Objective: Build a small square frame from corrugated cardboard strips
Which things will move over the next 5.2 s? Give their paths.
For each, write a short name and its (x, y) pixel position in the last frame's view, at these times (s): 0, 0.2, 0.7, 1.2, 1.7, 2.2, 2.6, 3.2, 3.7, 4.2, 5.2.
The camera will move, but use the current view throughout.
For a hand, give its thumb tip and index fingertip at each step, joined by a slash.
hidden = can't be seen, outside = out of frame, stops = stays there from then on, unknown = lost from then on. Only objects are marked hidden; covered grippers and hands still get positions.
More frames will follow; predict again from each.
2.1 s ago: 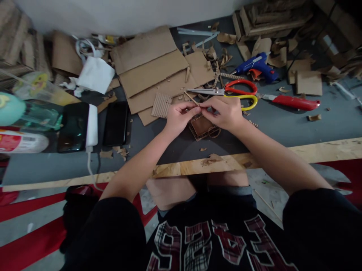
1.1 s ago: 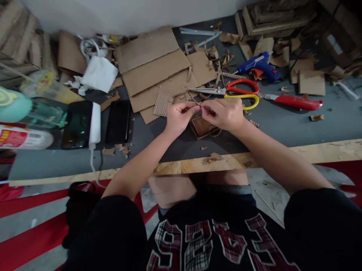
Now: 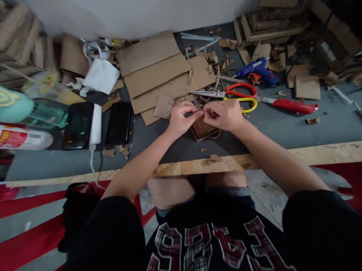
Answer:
thin cardboard strip: (201, 109) (202, 113) (201, 113) (208, 101) (202, 106) (203, 103) (202, 108) (200, 105) (200, 100) (198, 95) (203, 106)
left hand: (205, 114)/(201, 114) (206, 119)/(202, 118) (202, 122)/(199, 121) (206, 116)/(201, 108) (202, 111)/(203, 106) (201, 110)/(203, 102) (201, 109)/(204, 107) (198, 102)/(198, 102) (192, 97)/(193, 102) (199, 105)/(194, 97) (203, 108)/(202, 108)
right hand: (208, 112)/(205, 114) (209, 117)/(208, 119) (210, 122)/(209, 122) (209, 108)/(208, 110) (205, 110)/(205, 112) (202, 107)/(202, 109) (206, 111)/(204, 112) (207, 107)/(204, 107) (205, 105)/(204, 95) (204, 105)/(201, 101) (206, 107)/(199, 104)

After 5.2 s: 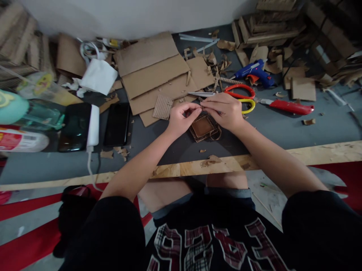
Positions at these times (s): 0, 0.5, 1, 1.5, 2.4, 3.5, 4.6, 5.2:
left hand: (202, 110)/(201, 110) (194, 103)/(195, 101) (202, 110)/(200, 107) (203, 112)/(200, 111) (198, 111)/(197, 110) (200, 108)/(199, 103) (197, 106)/(196, 103) (199, 111)/(202, 107)
right hand: (205, 109)/(198, 106) (205, 108)/(200, 104) (206, 108)/(197, 106) (204, 109)/(196, 107) (203, 112)/(196, 109) (209, 103)/(204, 99) (205, 108)/(199, 101) (204, 111)/(196, 104)

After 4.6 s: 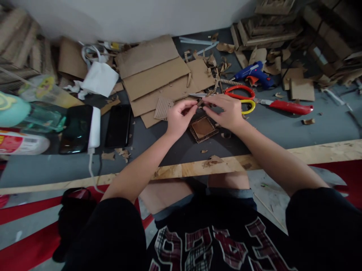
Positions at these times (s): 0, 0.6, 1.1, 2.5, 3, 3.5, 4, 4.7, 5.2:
thin cardboard strip: (200, 104) (203, 105) (200, 100) (195, 91) (189, 86) (190, 90) (189, 97) (198, 106) (190, 98)
red utility knife: (287, 107) (287, 107) (287, 107) (258, 53) (217, 105) (216, 107) (220, 107) (219, 119) (217, 100)
left hand: (198, 106)/(197, 103) (200, 111)/(203, 107) (202, 111)/(200, 109) (188, 96)/(187, 97) (181, 94)/(181, 94) (182, 97)/(181, 98) (181, 97)/(180, 92) (202, 106)/(201, 109) (190, 93)/(189, 105)
right hand: (206, 107)/(200, 101) (205, 110)/(197, 104) (206, 109)/(198, 105) (255, 60)/(238, 62) (207, 102)/(205, 99) (206, 104)/(204, 100) (204, 108)/(205, 95) (202, 114)/(200, 108) (208, 105)/(205, 94)

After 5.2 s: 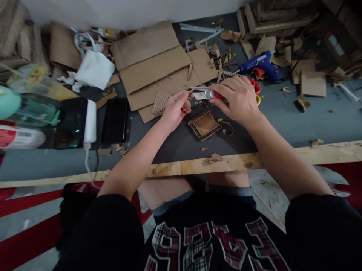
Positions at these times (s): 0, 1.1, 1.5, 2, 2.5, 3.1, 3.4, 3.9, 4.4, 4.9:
thin cardboard strip: (191, 93) (192, 92) (192, 93) (192, 92) (193, 93) (191, 91) (193, 93) (193, 93) (193, 91) (195, 84)
red utility knife: (219, 95) (220, 101) (219, 102) (219, 101) (220, 101) (218, 101) (219, 102) (219, 103) (222, 98) (224, 98)
left hand: (190, 87)/(189, 100) (192, 87)/(191, 99) (193, 86)/(195, 97) (193, 90)/(197, 98) (195, 96)/(195, 104) (197, 95)/(198, 101) (198, 96)/(200, 98) (198, 95)/(200, 94) (199, 94)/(201, 102) (197, 99)/(198, 86)
right hand: (209, 100)/(207, 88) (209, 104)/(208, 92) (209, 105)/(207, 93) (209, 103)/(209, 93) (209, 104)/(209, 93) (208, 103)/(207, 94) (207, 104)/(211, 101) (206, 102)/(212, 100) (212, 94)/(215, 90) (209, 98)/(211, 93)

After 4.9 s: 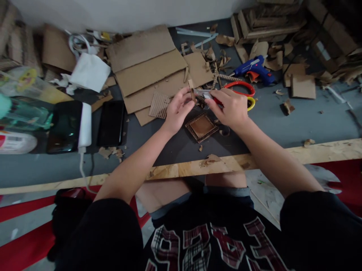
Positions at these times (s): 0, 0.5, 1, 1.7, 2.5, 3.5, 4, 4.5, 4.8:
thin cardboard strip: (191, 87) (190, 93) (195, 104) (202, 102) (203, 106) (198, 107) stops
red utility knife: (220, 100) (218, 98) (232, 101) (234, 100) stops
left hand: (194, 102)/(194, 89) (191, 95)/(195, 96) (194, 99)/(199, 101) (202, 108)/(201, 104) (201, 111)/(203, 108) (197, 107)/(198, 109) (195, 108)/(193, 106) (196, 110)/(195, 107) (194, 108)/(193, 108)
right hand: (205, 100)/(207, 96) (207, 97)/(211, 94) (195, 112)/(191, 111) (204, 104)/(203, 102) (207, 107)/(205, 107) (202, 111)/(202, 111) (204, 106)/(202, 106) (202, 108)/(201, 108) (200, 109)/(199, 110)

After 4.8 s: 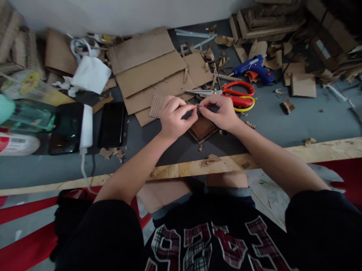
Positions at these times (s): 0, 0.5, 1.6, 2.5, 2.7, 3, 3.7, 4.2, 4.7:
left hand: (194, 108)/(193, 108) (192, 108)/(191, 110) (193, 112)/(192, 114) (194, 109)/(194, 110) (195, 108)/(195, 109) (193, 109)/(193, 112) (192, 112)/(192, 114) (175, 95)/(175, 92) (201, 111)/(203, 106)
right hand: (200, 109)/(199, 110) (199, 111)/(198, 111) (202, 112)/(201, 113) (203, 110)/(201, 112) (203, 110)/(201, 111) (202, 111)/(201, 113) (208, 115)/(208, 115) (211, 110)/(210, 110) (208, 107)/(204, 105)

